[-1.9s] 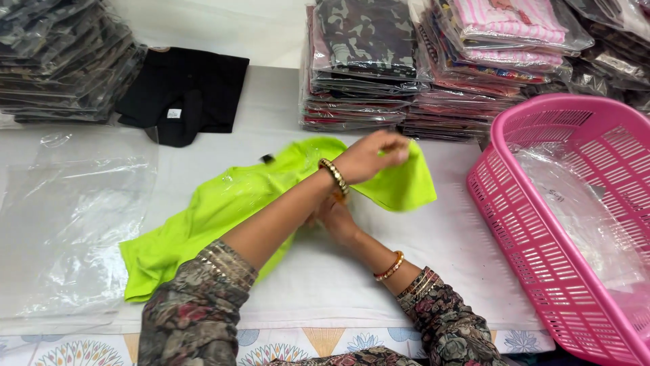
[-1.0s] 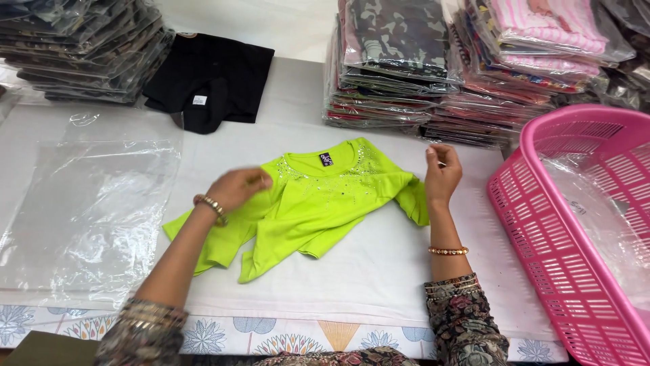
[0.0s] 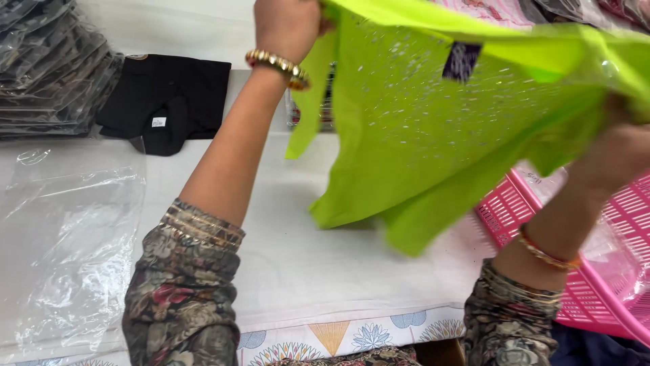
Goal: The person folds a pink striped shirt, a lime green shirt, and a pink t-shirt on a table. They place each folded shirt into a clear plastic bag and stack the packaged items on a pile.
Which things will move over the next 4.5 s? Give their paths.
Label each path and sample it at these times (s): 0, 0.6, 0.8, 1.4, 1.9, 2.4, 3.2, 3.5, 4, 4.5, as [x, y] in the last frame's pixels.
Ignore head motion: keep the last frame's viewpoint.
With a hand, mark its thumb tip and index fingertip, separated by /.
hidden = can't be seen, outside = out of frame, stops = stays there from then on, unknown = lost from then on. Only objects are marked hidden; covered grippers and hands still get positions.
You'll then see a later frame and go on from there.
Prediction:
lime green shirt: [437, 122] [290, 183] [290, 183] [285, 185] [290, 171] [289, 175] [294, 202] [298, 201] [300, 196] [309, 190]
left hand: outside/[326, 5] [193, 135]/[187, 117] [214, 199]/[218, 181] [251, 262]/[253, 246] [240, 193]/[241, 190] [208, 205]/[206, 171] [202, 208]/[198, 191] [215, 134]/[212, 123] [239, 130]/[223, 123] [234, 117]/[227, 117]
right hand: [593, 82]/[645, 58] [269, 291]/[245, 263] [335, 236]/[327, 217] [398, 231]/[398, 224] [403, 191]/[404, 193] [401, 210]/[405, 177] [419, 182]/[417, 171] [360, 161]/[357, 147] [351, 166]/[344, 151] [373, 140]/[379, 136]

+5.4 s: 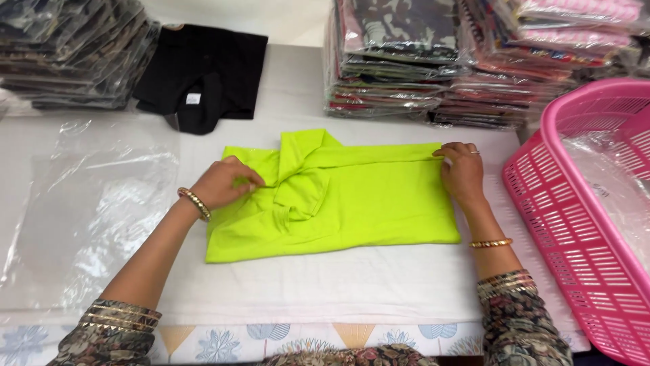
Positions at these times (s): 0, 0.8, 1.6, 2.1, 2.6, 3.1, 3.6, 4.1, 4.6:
left hand: [253, 193]/[262, 188] [290, 252]/[302, 211] [231, 250]/[214, 226] [227, 255]/[216, 225] [257, 256]/[261, 243] [262, 254]/[266, 242] [245, 238]/[238, 206] [225, 251]/[230, 243] [221, 260]/[232, 254]
right hand: [442, 164]/[434, 156] [364, 157]/[360, 151] [444, 226]/[447, 220] [446, 235]/[453, 214] [352, 205]/[353, 195] [414, 113]/[411, 111] [417, 140]/[410, 135] [444, 211]/[433, 208] [443, 232]/[432, 230]

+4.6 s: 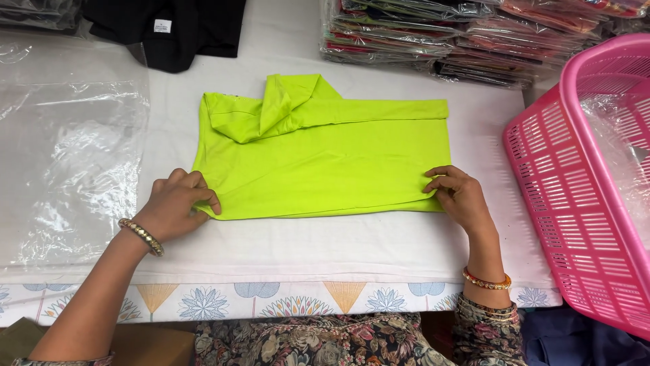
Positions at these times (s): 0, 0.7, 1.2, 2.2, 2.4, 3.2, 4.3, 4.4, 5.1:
left hand: [203, 219]/[215, 214] [223, 204]/[228, 187] [278, 100]/[265, 89] [249, 134]/[249, 114] [249, 145]/[251, 118] [236, 143]/[240, 132] [231, 118]/[229, 108] [232, 118]/[230, 106] [248, 147]/[252, 136]
right hand: [438, 193]/[427, 190] [448, 171]/[441, 164] [351, 158]/[343, 142] [376, 123]/[377, 110] [393, 153]/[393, 141] [351, 210]/[360, 195] [406, 114]/[410, 107] [405, 114]/[410, 107] [431, 113]/[428, 109]

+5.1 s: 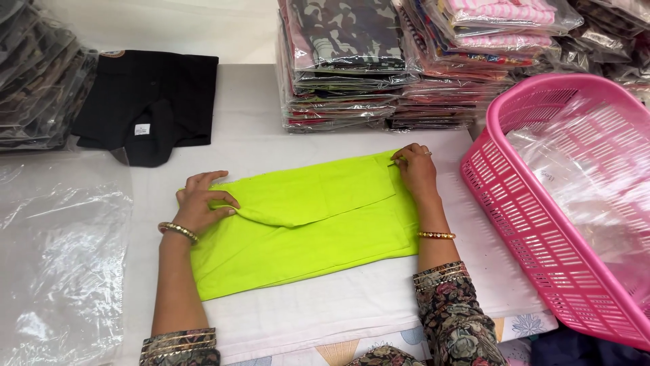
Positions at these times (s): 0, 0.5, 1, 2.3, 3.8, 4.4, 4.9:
left hand: [232, 218]/[236, 208] [226, 212]/[226, 205] [225, 216]/[230, 193] [258, 228]/[259, 221] [280, 213]/[270, 179] [397, 284]/[405, 244] [442, 294]/[441, 253]
right hand: [398, 162]/[395, 158] [407, 175]/[401, 169] [382, 170]/[384, 165] [383, 190]/[381, 163] [382, 178]/[391, 153] [400, 177]/[406, 158] [395, 173]/[402, 159]

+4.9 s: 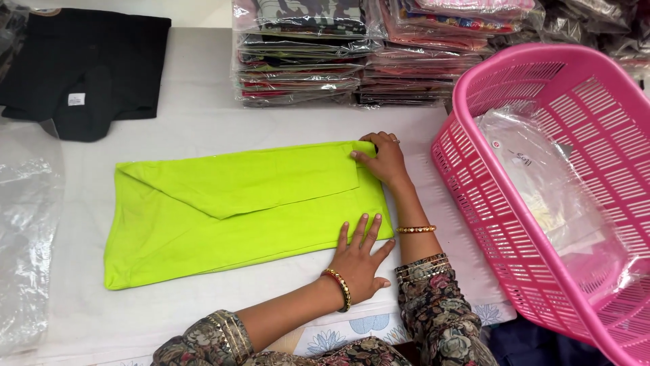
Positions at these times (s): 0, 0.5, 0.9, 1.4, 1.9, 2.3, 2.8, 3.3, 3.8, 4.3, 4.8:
lime green shirt: [249, 210] [245, 204] [227, 199] [165, 234] [175, 231] [172, 228] [130, 204] [204, 147] [240, 196] stops
left hand: [390, 284]/[394, 241] [383, 274]/[374, 233] [343, 267]/[327, 212] [167, 305]/[132, 271] [147, 304]/[132, 275] [135, 278]/[74, 258] [89, 243]/[77, 228] [131, 129]/[116, 122] [191, 271]/[194, 258] [215, 188]/[207, 159] [241, 177]/[233, 145]
right hand: [354, 154]/[362, 139] [349, 152]/[350, 128] [322, 131]/[315, 133] [151, 184]/[144, 175] [153, 169]/[151, 159] [143, 181]/[139, 164] [214, 143]/[182, 95] [309, 105]/[310, 86] [327, 243]/[312, 237] [281, 181]/[280, 155] [266, 181]/[271, 145]

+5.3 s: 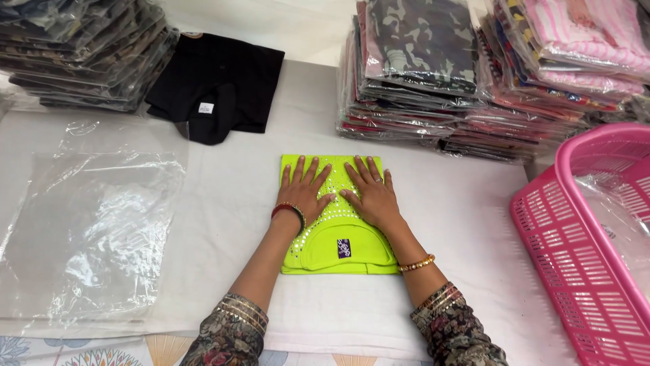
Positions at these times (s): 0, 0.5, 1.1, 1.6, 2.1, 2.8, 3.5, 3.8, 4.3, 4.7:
lime green shirt: [337, 213] [337, 213] [337, 213] [331, 209] [331, 195] [335, 185] [344, 191] [345, 195] [395, 192] [420, 189]
clear plastic bag: [89, 236] [89, 236] [89, 236] [89, 236] [89, 236] [89, 236] [94, 222] [89, 233] [253, 195] [275, 194]
left hand: [334, 194]/[329, 163] [317, 215]/[318, 186] [288, 228]/[283, 203] [289, 168]/[280, 163] [294, 168]/[279, 151] [333, 194]/[313, 148] [166, 218]/[155, 187] [149, 223]/[145, 202] [295, 166]/[267, 142] [334, 232]/[327, 193]
right hand: [341, 191]/[348, 164] [354, 210]/[357, 184] [383, 233]/[390, 206] [368, 184]/[371, 186] [363, 175]/[371, 160] [328, 189]/[336, 164] [352, 197]/[348, 169] [356, 196]/[351, 169] [405, 194]/[395, 163] [438, 193]/[434, 157]

